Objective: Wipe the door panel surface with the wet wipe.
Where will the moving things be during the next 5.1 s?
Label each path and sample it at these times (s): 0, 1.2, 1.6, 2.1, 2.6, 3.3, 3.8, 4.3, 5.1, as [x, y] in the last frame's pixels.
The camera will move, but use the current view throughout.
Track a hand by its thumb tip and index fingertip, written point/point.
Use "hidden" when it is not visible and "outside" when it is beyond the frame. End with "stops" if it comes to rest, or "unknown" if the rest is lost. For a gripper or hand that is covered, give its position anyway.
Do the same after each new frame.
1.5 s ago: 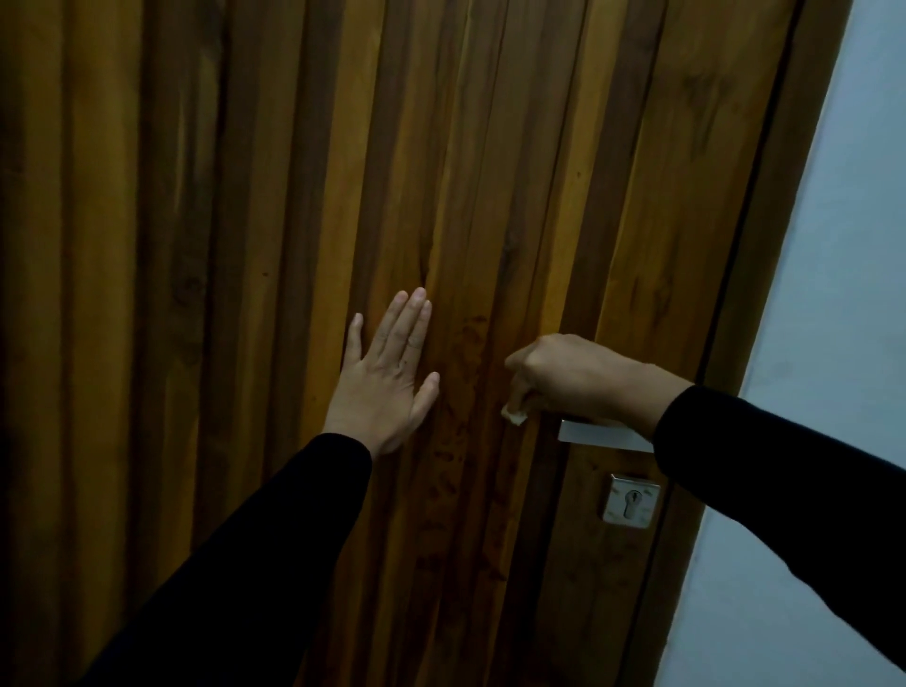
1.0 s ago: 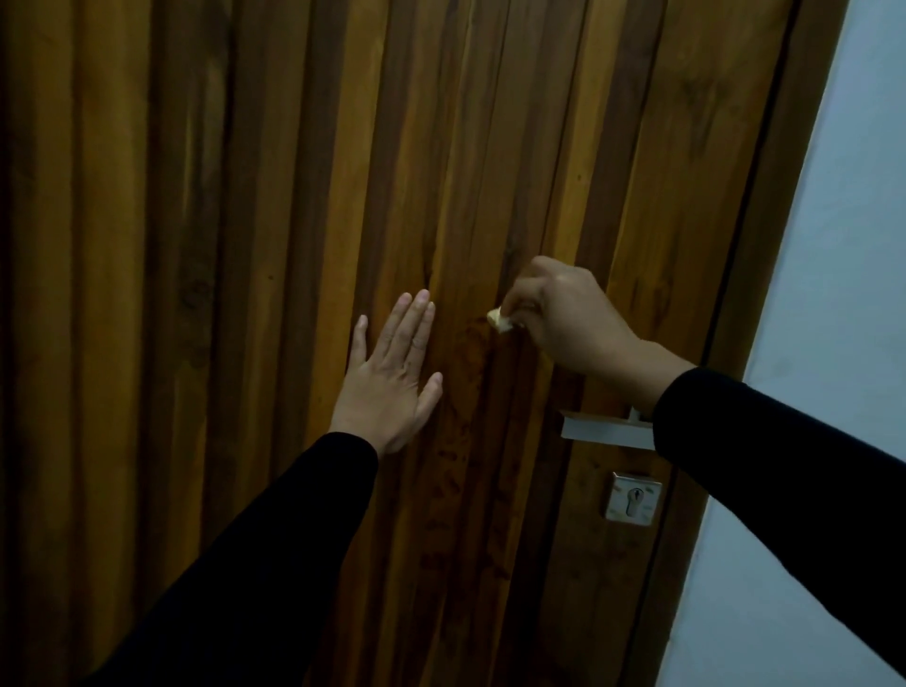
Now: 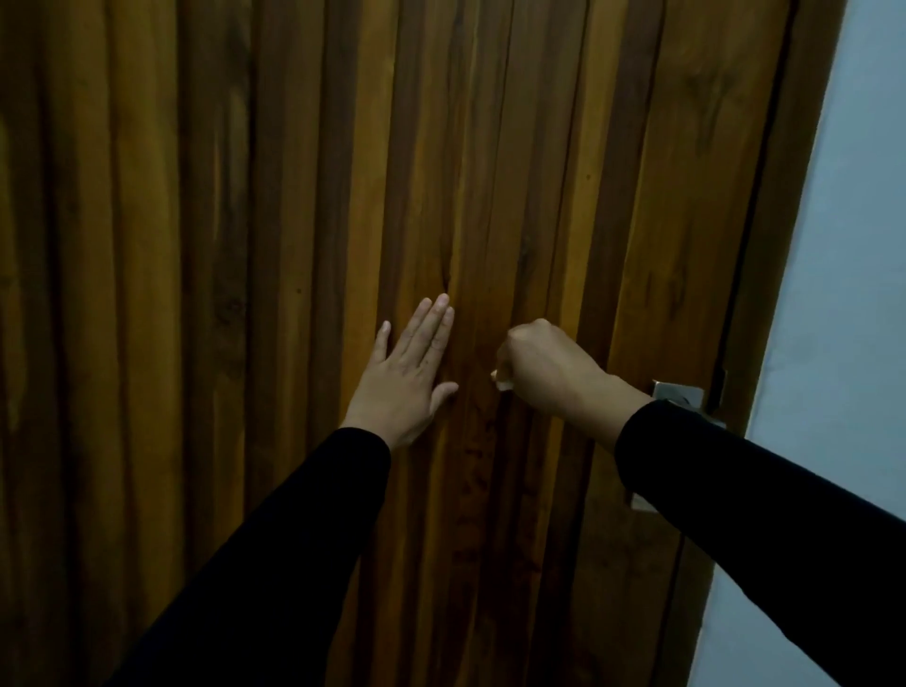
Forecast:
small crumpled wet wipe: [500, 380] [482, 337] [466, 400] [488, 443] [478, 437] [481, 425] [476, 421] [475, 440] [475, 446]
left hand: [459, 378]/[445, 305] [442, 409]/[443, 312] [442, 410]/[443, 313] [440, 412]/[441, 312] [440, 411]/[441, 314] [436, 406]/[439, 313] [437, 405]/[433, 337] [430, 466]/[431, 342] [425, 464]/[431, 343]
right hand: [497, 365]/[493, 366] [496, 326]/[485, 331] [472, 407]/[471, 413] [494, 440]/[485, 439] [481, 433]/[476, 429] [498, 429]/[496, 413] [492, 426]/[483, 417] [478, 451]/[476, 447] [486, 452]/[480, 430]

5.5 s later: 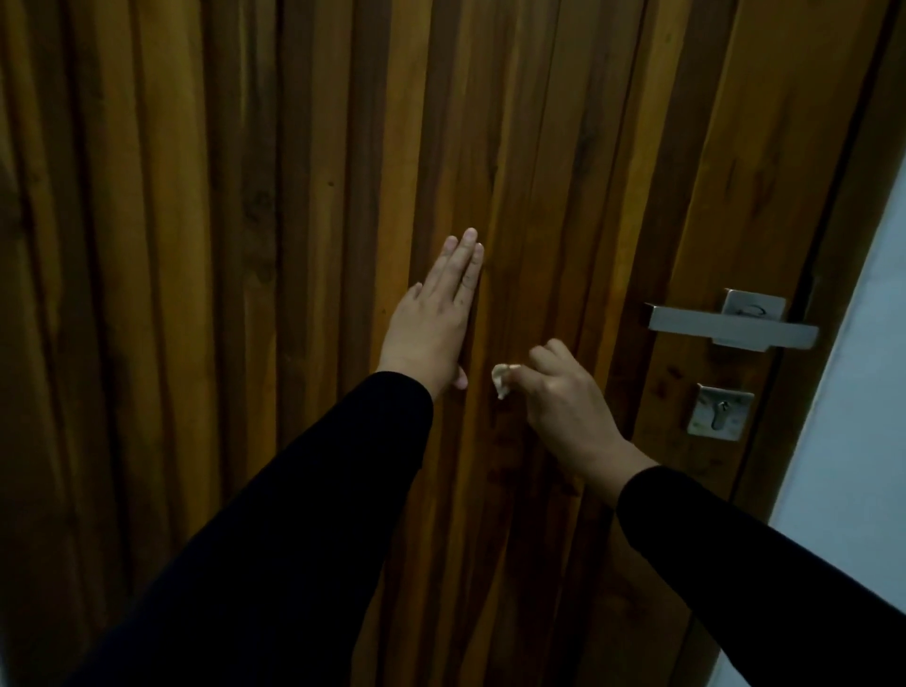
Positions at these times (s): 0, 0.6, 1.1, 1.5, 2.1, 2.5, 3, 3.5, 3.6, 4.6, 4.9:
small crumpled wet wipe: [501, 380] [512, 413] [492, 422] [513, 482] [483, 476] [504, 500] [493, 477] [603, 350] [603, 343] [577, 364] [559, 412]
left hand: [464, 374]/[473, 239] [460, 374]/[468, 252] [462, 373]/[467, 259] [459, 368]/[465, 259] stops
right hand: [518, 379]/[512, 378] [521, 408]/[520, 412] [506, 427]/[505, 429] [521, 474]/[521, 485] [489, 482]/[490, 484] [519, 512]/[516, 509] [504, 495]/[500, 486] [613, 359]/[615, 345] [611, 344]/[608, 329] [594, 374]/[592, 367] [568, 414]/[572, 420]

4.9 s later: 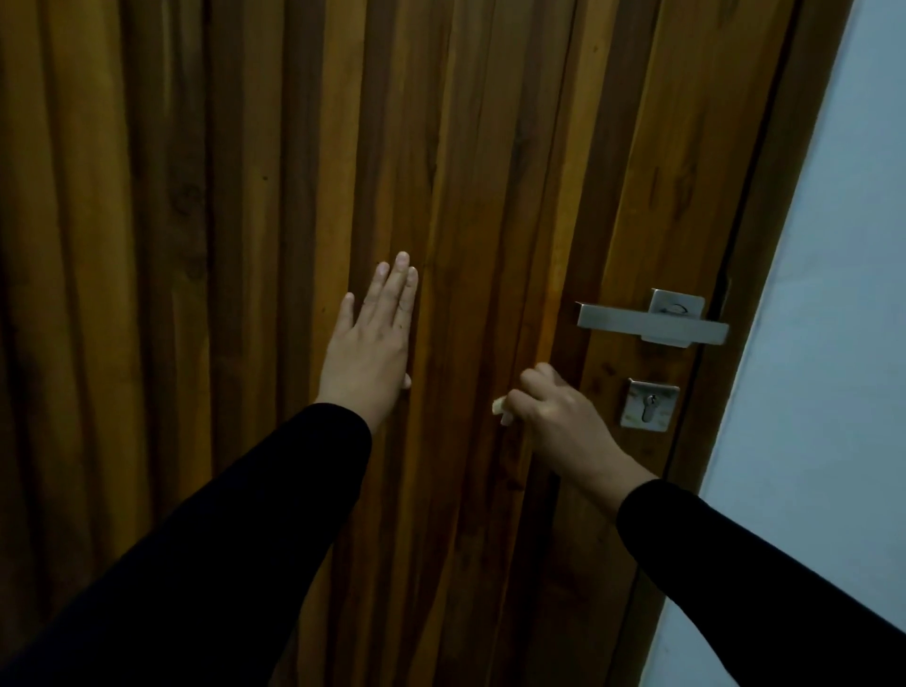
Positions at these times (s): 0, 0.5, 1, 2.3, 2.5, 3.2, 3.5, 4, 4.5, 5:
small crumpled wet wipe: [501, 409] [539, 434] [498, 456] [499, 500] [511, 505] [569, 369] [562, 348] [547, 397] [530, 500] [593, 371]
left hand: [401, 369]/[404, 265] [403, 370]/[405, 265] [405, 369]/[405, 265] [407, 370]/[405, 266] [408, 372]/[405, 266] [475, 403]/[491, 282] [481, 412]/[510, 282] [478, 412]/[512, 289] [475, 411]/[511, 291] [472, 401]/[511, 291]
right hand: [509, 412]/[514, 417] [553, 441]/[552, 436] [506, 461]/[509, 457] [506, 507]/[506, 507] [516, 512]/[517, 513] [589, 371]/[578, 359] [590, 345]/[577, 341] [569, 397]/[565, 402] [549, 486]/[540, 500] [615, 373]/[608, 368]

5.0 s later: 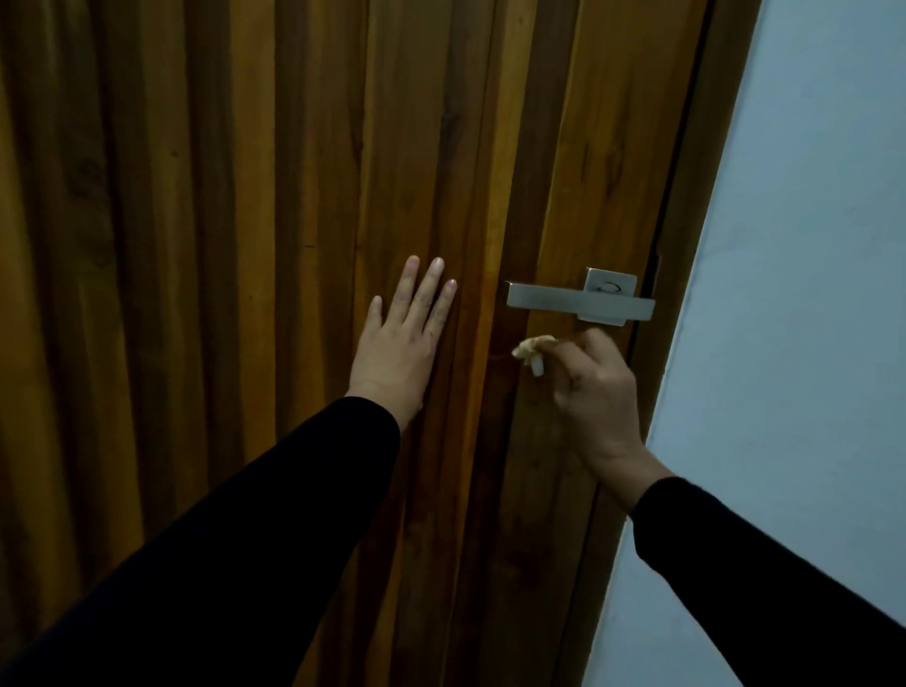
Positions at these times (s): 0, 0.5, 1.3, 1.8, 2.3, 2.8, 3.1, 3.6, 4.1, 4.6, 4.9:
small crumpled wet wipe: [531, 353] [525, 376] [521, 363] [513, 483] [507, 432] [532, 481] [543, 406] [539, 459] [578, 396] [559, 354] [591, 351]
left hand: [415, 388]/[447, 274] [414, 372]/[446, 274] [411, 373]/[445, 274] [413, 372]/[446, 277] [413, 371]/[447, 275] [413, 371]/[446, 276] [410, 374]/[446, 276] [410, 375]/[446, 278] [462, 390]/[453, 274] [493, 414]/[489, 290] [491, 415]/[489, 288]
right hand: [551, 353]/[546, 349] [551, 371]/[546, 375] [543, 378]/[535, 368] [525, 501]/[522, 491] [519, 438]/[520, 435] [542, 489]/[543, 481] [563, 423]/[561, 413] [563, 453]/[554, 460] [589, 403]/[580, 390] [582, 359]/[568, 347] [607, 353]/[603, 356]

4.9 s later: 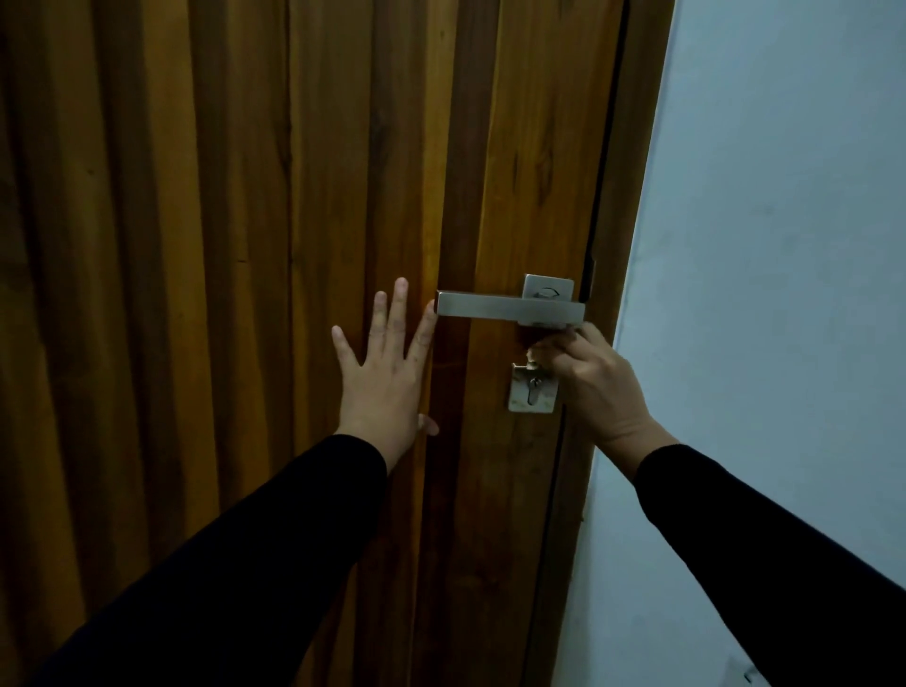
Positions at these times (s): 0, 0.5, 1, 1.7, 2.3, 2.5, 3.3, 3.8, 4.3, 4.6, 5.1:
small crumpled wet wipe: [534, 356] [518, 371] [522, 371] [548, 393] [539, 381] [519, 370] [533, 426] [501, 427] [564, 383] [552, 432] [528, 526]
right hand: [547, 357]/[546, 359] [525, 387]/[526, 377] [536, 383]/[533, 373] [553, 399]/[548, 392] [543, 384]/[536, 365] [528, 368]/[520, 360] [545, 437]/[543, 436] [516, 439]/[510, 440] [571, 380]/[564, 371] [563, 431]/[554, 428] [551, 555]/[536, 538]

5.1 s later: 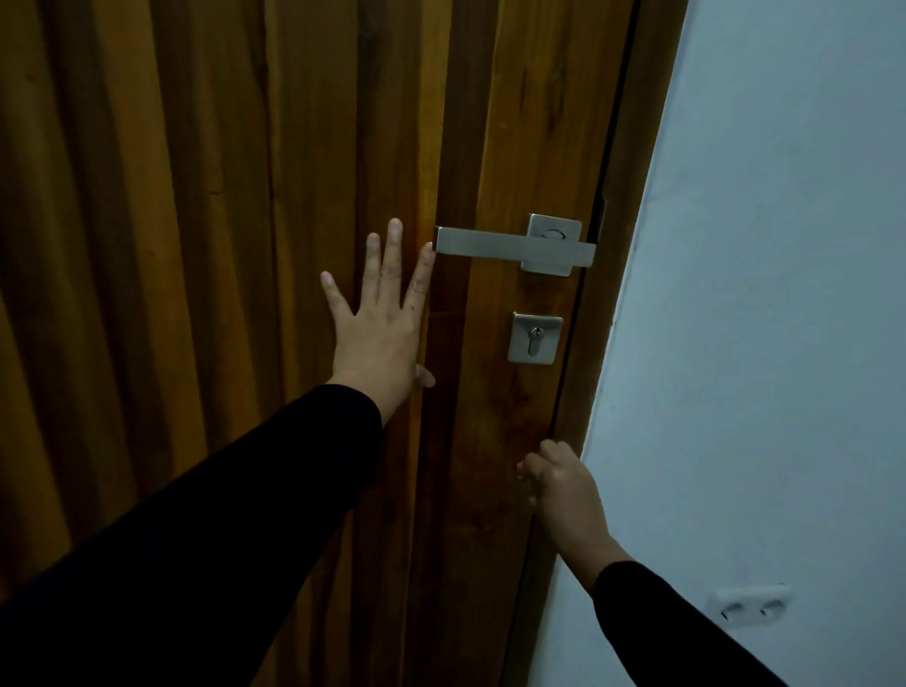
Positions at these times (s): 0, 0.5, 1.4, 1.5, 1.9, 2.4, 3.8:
small crumpled wet wipe: [524, 477] [524, 396] [486, 461] [491, 480] [500, 396] [469, 464] outside
left hand: [435, 379]/[425, 238] [435, 378]/[424, 240] [435, 377]/[424, 240] [435, 377]/[424, 240] [435, 377]/[421, 240] [414, 379]/[420, 250] outside
right hand: [546, 505]/[531, 489] [537, 408]/[530, 403] [503, 480]/[494, 471] [505, 499]/[499, 487] [507, 400]/[501, 394] [477, 458]/[459, 450] outside

